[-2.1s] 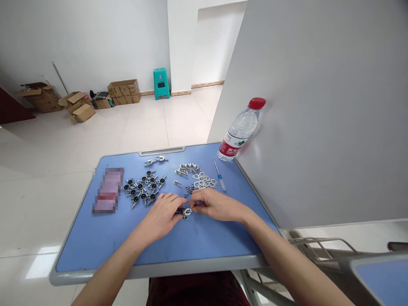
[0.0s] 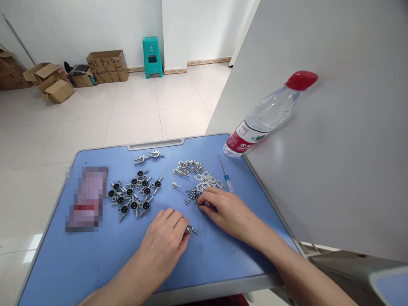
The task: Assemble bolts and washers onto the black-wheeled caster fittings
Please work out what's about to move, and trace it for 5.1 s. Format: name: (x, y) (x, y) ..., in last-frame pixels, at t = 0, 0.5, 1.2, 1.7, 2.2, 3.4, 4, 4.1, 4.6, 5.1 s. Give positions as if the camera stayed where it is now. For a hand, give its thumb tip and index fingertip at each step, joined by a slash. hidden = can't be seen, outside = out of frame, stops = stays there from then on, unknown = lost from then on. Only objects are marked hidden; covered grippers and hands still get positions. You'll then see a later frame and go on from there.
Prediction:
small screwdriver with translucent purple-red handle: (209, 205) (204, 221) (204, 235) (202, 230) (202, 231) (204, 226) (202, 230) (202, 231) (199, 228) (197, 231)
right hand: (204, 205)/(199, 208) (201, 217)/(195, 223) (202, 224)/(195, 234) (200, 226)/(194, 231) (200, 233)/(204, 241) (196, 227)/(203, 236) (194, 232)/(196, 235) (194, 233)/(195, 236) (197, 231)/(190, 228) (197, 234)/(187, 227)

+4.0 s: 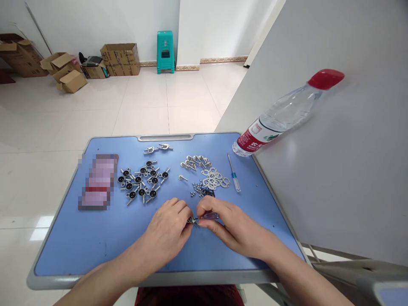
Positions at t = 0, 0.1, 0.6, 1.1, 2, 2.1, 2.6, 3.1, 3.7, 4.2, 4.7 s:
small screwdriver with translucent purple-red handle: (208, 217) (208, 218) (205, 215) (204, 216) (209, 214) (208, 216) (210, 214) (203, 205) (225, 199) (224, 203) (222, 200)
left hand: (188, 219)/(190, 225) (186, 219)/(189, 225) (187, 220)/(189, 224) (188, 220)/(190, 222) (187, 221)/(189, 220) (187, 221)/(191, 219) (188, 220)/(188, 220) (186, 228)/(191, 208) (188, 222)/(191, 222) (192, 218)/(193, 225) (192, 216)/(191, 222)
right hand: (200, 218)/(202, 222) (201, 219)/(200, 222) (204, 217)/(196, 214) (204, 219)/(194, 212) (201, 216)/(196, 207) (203, 218)/(194, 207) (206, 214)/(201, 207) (203, 198)/(199, 198) (224, 184)/(215, 181) (221, 192)/(212, 192) (217, 190)/(209, 188)

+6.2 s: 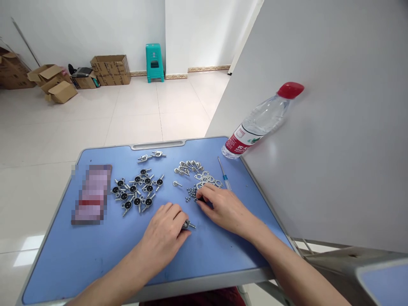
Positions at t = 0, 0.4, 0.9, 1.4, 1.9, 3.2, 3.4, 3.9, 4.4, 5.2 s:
black-wheeled metal caster fitting: (187, 224) (186, 224) (186, 224) (187, 225) (186, 226) (183, 226) (183, 225) (181, 220) stops
small screwdriver with translucent purple-red handle: hidden hidden hidden hidden hidden hidden (212, 220) (200, 209) (189, 213) (184, 226)
left hand: (186, 228)/(187, 226) (182, 227)/(185, 225) (180, 226)/(185, 228) (179, 224)/(185, 229) (178, 225)/(184, 231) (178, 225)/(184, 228) (178, 226)/(184, 226) (180, 223)/(184, 223) (181, 222)/(187, 216) unknown
right hand: (202, 200)/(199, 202) (200, 199)/(198, 202) (195, 212)/(192, 216) (195, 217)/(193, 223) (195, 220)/(193, 226) (199, 223)/(190, 226) (203, 201)/(191, 196) (201, 202)/(194, 189) (184, 216)/(176, 210) (183, 227)/(171, 226)

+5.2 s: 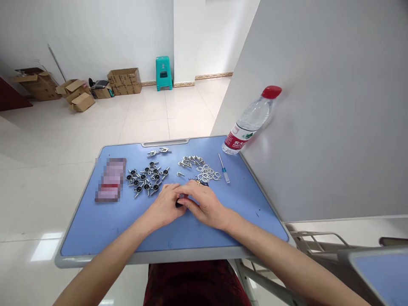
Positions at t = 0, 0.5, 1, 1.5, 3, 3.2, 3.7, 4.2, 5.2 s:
small screwdriver with translucent purple-red handle: (184, 196) (185, 193) (194, 189) (195, 188) (194, 189) (194, 190) (191, 192) stops
right hand: (183, 197)/(173, 196) (185, 196)/(172, 190) (197, 188)/(188, 183) (197, 190)/(189, 188) (193, 187)/(187, 185) (190, 189)/(187, 188) (187, 194)/(186, 194) (194, 191)/(182, 187) (183, 194)/(181, 195)

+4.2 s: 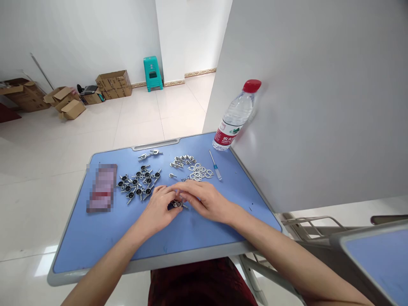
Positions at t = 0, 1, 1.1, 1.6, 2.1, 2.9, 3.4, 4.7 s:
small screwdriver with translucent purple-red handle: (180, 195) (180, 195) (181, 193) (183, 193) (185, 191) (184, 188) (184, 187) (196, 180)
right hand: (183, 193)/(171, 191) (172, 198)/(172, 198) (174, 194)/(174, 197) (181, 194)/(166, 190) (176, 192)/(171, 190) (179, 187)/(171, 182) (177, 188)/(176, 185) (189, 181)/(187, 180)

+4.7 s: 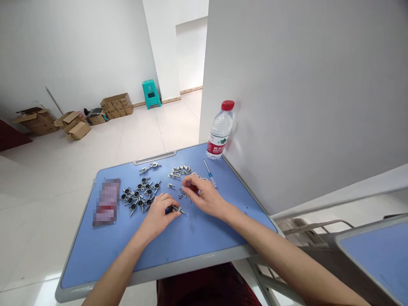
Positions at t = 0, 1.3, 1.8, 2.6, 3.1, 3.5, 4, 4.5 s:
small screwdriver with translucent purple-red handle: (191, 188) (183, 205) (184, 196) (181, 198) stops
right hand: (184, 189)/(182, 188) (182, 204)/(182, 208) (185, 191)/(177, 184) (181, 197)/(177, 196) (179, 197)/(179, 200) (177, 199)/(175, 198) (174, 202)/(173, 204) (178, 199)/(174, 199)

